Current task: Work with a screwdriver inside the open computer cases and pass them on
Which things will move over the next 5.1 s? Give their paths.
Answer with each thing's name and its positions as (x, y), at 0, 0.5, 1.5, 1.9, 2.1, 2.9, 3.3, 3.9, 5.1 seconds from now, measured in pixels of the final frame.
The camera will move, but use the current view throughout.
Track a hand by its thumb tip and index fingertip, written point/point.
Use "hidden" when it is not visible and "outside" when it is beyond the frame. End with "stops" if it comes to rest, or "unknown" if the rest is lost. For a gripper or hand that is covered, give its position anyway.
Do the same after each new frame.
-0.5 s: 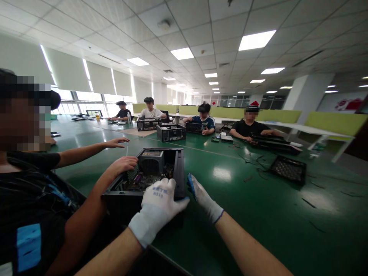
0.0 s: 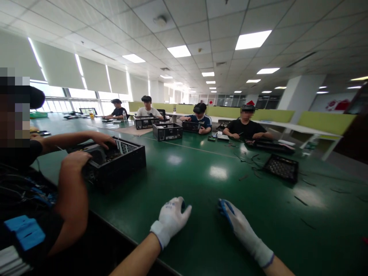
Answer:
black computer case with purple-port motherboard: (191, 126) (191, 126) (191, 126) (191, 126) (191, 126) (191, 126) (191, 126) (191, 126) (208, 145)
left hand: (190, 206)/(183, 203) (225, 209)/(217, 208) (222, 211)/(216, 210) (223, 211)/(216, 211) (222, 212)/(216, 211) (223, 213)/(217, 211) (223, 212)/(217, 210) (217, 207)/(216, 207) (201, 148)/(199, 145)

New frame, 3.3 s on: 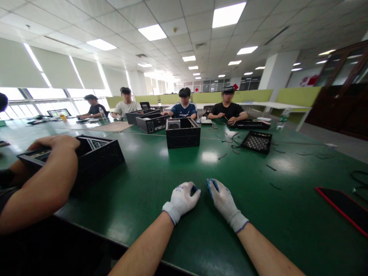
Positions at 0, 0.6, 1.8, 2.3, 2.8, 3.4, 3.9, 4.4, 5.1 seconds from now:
black computer case with purple-port motherboard: (183, 133) (183, 133) (184, 130) (186, 134) (192, 152) (190, 221) (176, 232) (176, 230) (168, 228)
black CPU cooler fan: hidden hidden hidden hidden hidden (162, 210) (162, 210) (166, 208) (206, 176)
left hand: (200, 191)/(195, 190) (194, 187)/(194, 187) (181, 135)/(179, 131) (183, 134)/(178, 133) (183, 160)/(178, 158) (183, 266)/(176, 254) outside outside outside
right hand: (210, 181)/(208, 181) (210, 181)/(207, 181) (210, 179)/(207, 181) (209, 179)/(206, 180) (226, 177)/(226, 168) (242, 269)/(242, 259) unknown

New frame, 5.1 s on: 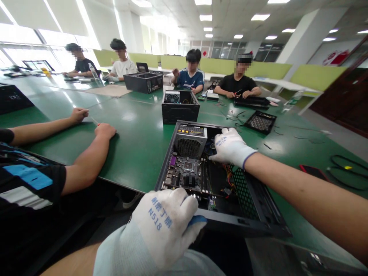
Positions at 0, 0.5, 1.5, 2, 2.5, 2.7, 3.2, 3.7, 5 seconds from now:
black computer case with purple-port motherboard: (210, 176) (210, 176) (203, 186) (200, 187) (197, 188) (198, 189) (199, 189) (199, 190) (199, 186)
black CPU cooler fan: (215, 147) (215, 146) (222, 143) (222, 144) (220, 145) (220, 145) (220, 145) (220, 145) (223, 146)
left hand: (198, 218)/(190, 215) (196, 208)/(192, 204) (187, 172)/(194, 160) (188, 170)/(192, 164) (187, 169)/(191, 164) (187, 169)/(191, 164) (187, 168)/(192, 162) (189, 168)/(192, 162) (197, 173)/(198, 160)
right hand: (209, 158)/(220, 146) (209, 153)/(218, 146) (216, 147)/(218, 139) (217, 148)/(218, 140) (216, 149)/(218, 140) (216, 149)/(218, 140) (216, 149)/(218, 141) (217, 149)/(218, 141) (231, 150)/(233, 136)

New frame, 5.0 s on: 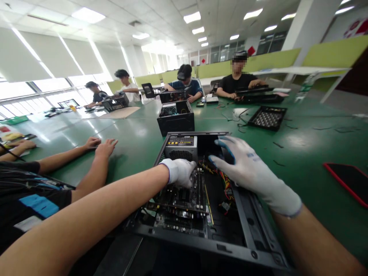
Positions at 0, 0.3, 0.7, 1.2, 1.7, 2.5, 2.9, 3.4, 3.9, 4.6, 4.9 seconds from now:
black computer case with purple-port motherboard: (198, 199) (192, 191) (148, 171) (119, 157) (85, 149) stops
black computer case with green motherboard: (176, 117) (176, 117) (176, 117) (176, 117) (175, 118) (177, 129) (179, 149) (188, 178) (191, 199) (193, 208) (193, 206)
turquoise CPU cooler fan: hidden (170, 112) (170, 112) (170, 112) (170, 112) (170, 112) (170, 112) (170, 112) (170, 112) (195, 179) (208, 176)
left hand: (191, 186)/(193, 170) (190, 186)/(186, 185) (110, 145)/(118, 155) (161, 197)/(164, 195) (162, 190)/(163, 192) (162, 189)/(162, 191) (161, 191)/(161, 193) (168, 199)/(163, 205) (172, 253)/(165, 260) stops
right hand: (215, 159)/(219, 143) (244, 182)/(247, 164) unknown

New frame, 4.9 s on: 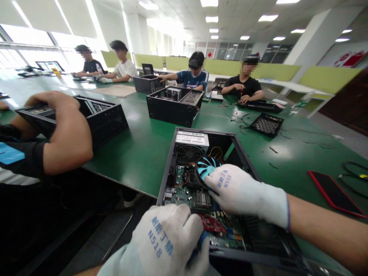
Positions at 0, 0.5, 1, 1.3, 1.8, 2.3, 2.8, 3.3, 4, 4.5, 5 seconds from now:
black computer case with green motherboard: (213, 193) (216, 194) (219, 194) (213, 197) (211, 200) (209, 198) (206, 199) (203, 199) stops
turquoise CPU cooler fan: (208, 169) (217, 151) (214, 153) (211, 154) stops
left hand: (200, 234)/(193, 238) (200, 233)/(192, 239) (202, 229)/(199, 226) (199, 191)/(193, 185) (185, 185)/(186, 188) (178, 209)/(180, 206) (198, 192)/(196, 186) (196, 183)/(198, 171) (198, 181)/(198, 174) (197, 184)/(198, 174) (200, 186)/(202, 169)
right hand: (212, 187)/(211, 186) (216, 161)/(219, 162) (214, 157)/(220, 156) (214, 159)/(219, 157) (215, 160)/(218, 159) (215, 161)/(217, 158) (216, 161)/(218, 158) (215, 161)/(218, 159) (216, 162)/(218, 160) (215, 163)/(219, 161) (218, 156)/(220, 154)

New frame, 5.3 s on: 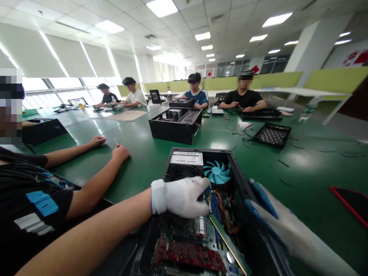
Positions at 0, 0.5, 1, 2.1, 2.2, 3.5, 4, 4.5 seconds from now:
black computer case with green motherboard: (201, 219) (173, 197) hidden (98, 149) stops
large black computer case with blue motherboard: (175, 124) (175, 124) (175, 124) (174, 127) (174, 127) (202, 193) (207, 217) (205, 224)
left hand: (209, 206)/(205, 197) (151, 224)/(152, 213) (162, 202)/(164, 201) (102, 144)/(104, 157) (115, 154)/(118, 164) (172, 221)/(163, 223) outside (178, 242)/(170, 243)
right hand: (248, 197)/(248, 177) (212, 185)/(210, 166) unknown

